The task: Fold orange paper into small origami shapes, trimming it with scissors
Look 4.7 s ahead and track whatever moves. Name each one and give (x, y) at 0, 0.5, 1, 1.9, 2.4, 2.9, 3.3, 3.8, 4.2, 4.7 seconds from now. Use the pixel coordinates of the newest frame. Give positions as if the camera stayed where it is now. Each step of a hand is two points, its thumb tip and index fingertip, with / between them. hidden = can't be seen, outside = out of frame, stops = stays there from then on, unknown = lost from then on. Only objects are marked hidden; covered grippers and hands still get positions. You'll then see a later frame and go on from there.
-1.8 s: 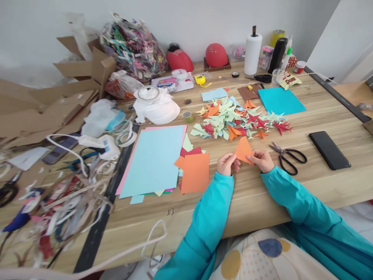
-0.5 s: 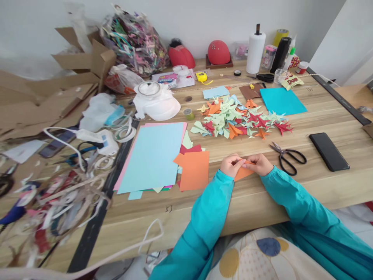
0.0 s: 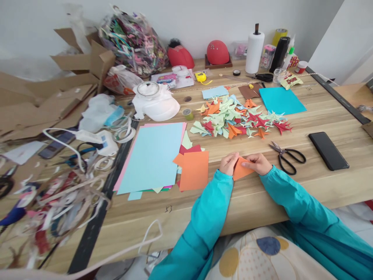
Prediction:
folded orange paper: (241, 169) (242, 171) (246, 168) (250, 174) (252, 176) (253, 177) (252, 174) (249, 168) (247, 163) (244, 165)
left hand: (239, 153)/(242, 161) (242, 156)/(238, 165) (243, 159)/(242, 163) (249, 165)/(247, 169) (250, 166)/(246, 171) (251, 166)/(242, 171) (249, 162)/(236, 169) (238, 153)/(237, 164) (249, 161)/(246, 157) (251, 161)/(250, 159)
right hand: (242, 165)/(250, 168) (241, 166)/(249, 169) (245, 158)/(249, 165) (244, 161)/(250, 169) (246, 161)/(254, 169) (246, 163)/(257, 169) (247, 159)/(254, 168) (249, 155)/(256, 165) (253, 150)/(255, 162) (251, 150)/(255, 165)

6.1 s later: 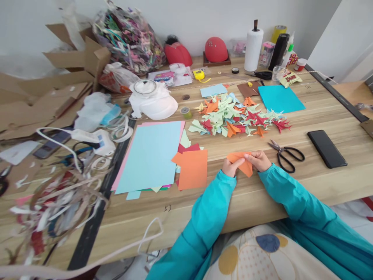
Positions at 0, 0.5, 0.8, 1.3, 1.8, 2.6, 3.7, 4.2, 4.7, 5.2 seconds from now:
folded orange paper: (242, 162) (240, 160) (239, 159) (237, 159) (235, 157) (237, 158) (243, 156) (242, 163) stops
right hand: (245, 155)/(253, 165) (242, 158)/(250, 167) (242, 159)/(250, 168) (240, 164)/(252, 168) (238, 166)/(250, 168) (239, 163)/(246, 166) (247, 150)/(254, 155) (243, 159)/(248, 159) stops

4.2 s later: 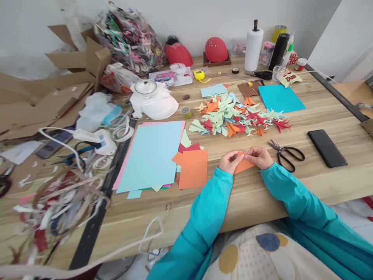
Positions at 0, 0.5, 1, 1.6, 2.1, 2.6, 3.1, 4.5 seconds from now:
folded orange paper: (242, 163) (241, 164) (242, 164) (240, 163) (240, 164) (241, 164) (249, 169) (250, 163)
left hand: (244, 155)/(243, 154) (240, 152)/(243, 153) (242, 153)/(243, 152) (243, 156)/(243, 153) (243, 156)/(245, 155) (246, 160)/(244, 153) (248, 164)/(247, 159) (244, 157)/(243, 154)
right hand: (243, 158)/(248, 158) (244, 158)/(246, 159) (244, 156)/(247, 160) (243, 157)/(248, 163) (242, 159)/(246, 166) (244, 159)/(245, 164) (246, 161)/(251, 161) (245, 159)/(248, 150)

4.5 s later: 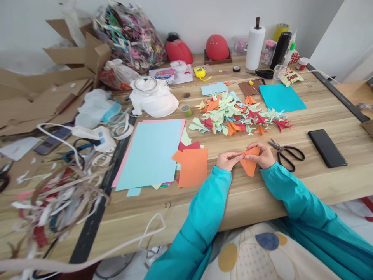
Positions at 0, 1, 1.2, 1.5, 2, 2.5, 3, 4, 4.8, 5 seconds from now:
folded orange paper: (250, 162) (250, 160) (250, 160) (250, 160) (250, 160) (250, 160) (251, 160) (249, 159) (244, 161) (241, 163)
right hand: (245, 158)/(248, 149) (245, 157)/(245, 154) (245, 157)/(245, 154) (245, 155)/(245, 154) (245, 155)/(245, 155) (246, 153)/(247, 156) (246, 153)/(247, 155) (244, 155)/(246, 156) (244, 155)/(247, 158) (242, 160)/(246, 161)

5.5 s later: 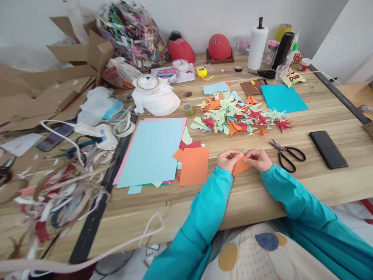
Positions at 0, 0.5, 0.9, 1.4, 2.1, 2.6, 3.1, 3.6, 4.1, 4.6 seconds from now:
folded orange paper: (241, 165) (243, 167) (246, 171) stops
left hand: (244, 154)/(241, 154) (246, 156)/(244, 158) (249, 161)/(246, 163) (249, 161)/(245, 162) (249, 159)/(245, 163) (248, 158)/(244, 161) (250, 163)/(243, 166) (247, 157)/(243, 164) (247, 156)/(244, 160) (246, 155)/(244, 162)
right hand: (243, 161)/(247, 162) (243, 158)/(252, 164) (243, 163)/(257, 166) (243, 164)/(256, 167) (242, 168)/(258, 166) (242, 169)/(251, 172) (242, 171)/(255, 170) (242, 169)/(251, 172) (243, 164)/(253, 170) (242, 166)/(255, 168)

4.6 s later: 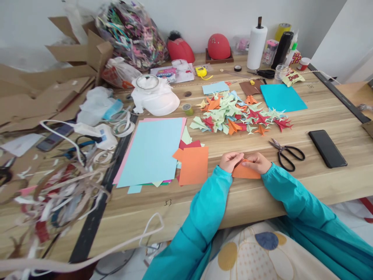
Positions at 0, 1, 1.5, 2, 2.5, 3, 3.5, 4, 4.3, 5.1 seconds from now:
folded orange paper: (245, 170) (244, 167) (245, 167) (246, 163) (246, 161) (251, 152) (245, 146) (245, 147) stops
right hand: (242, 165)/(254, 168) (241, 166)/(250, 167) (243, 158)/(248, 162) (245, 156)/(250, 158) (245, 159)/(243, 157) (249, 149)/(249, 151) (247, 153)/(246, 144) (245, 156)/(245, 141) stops

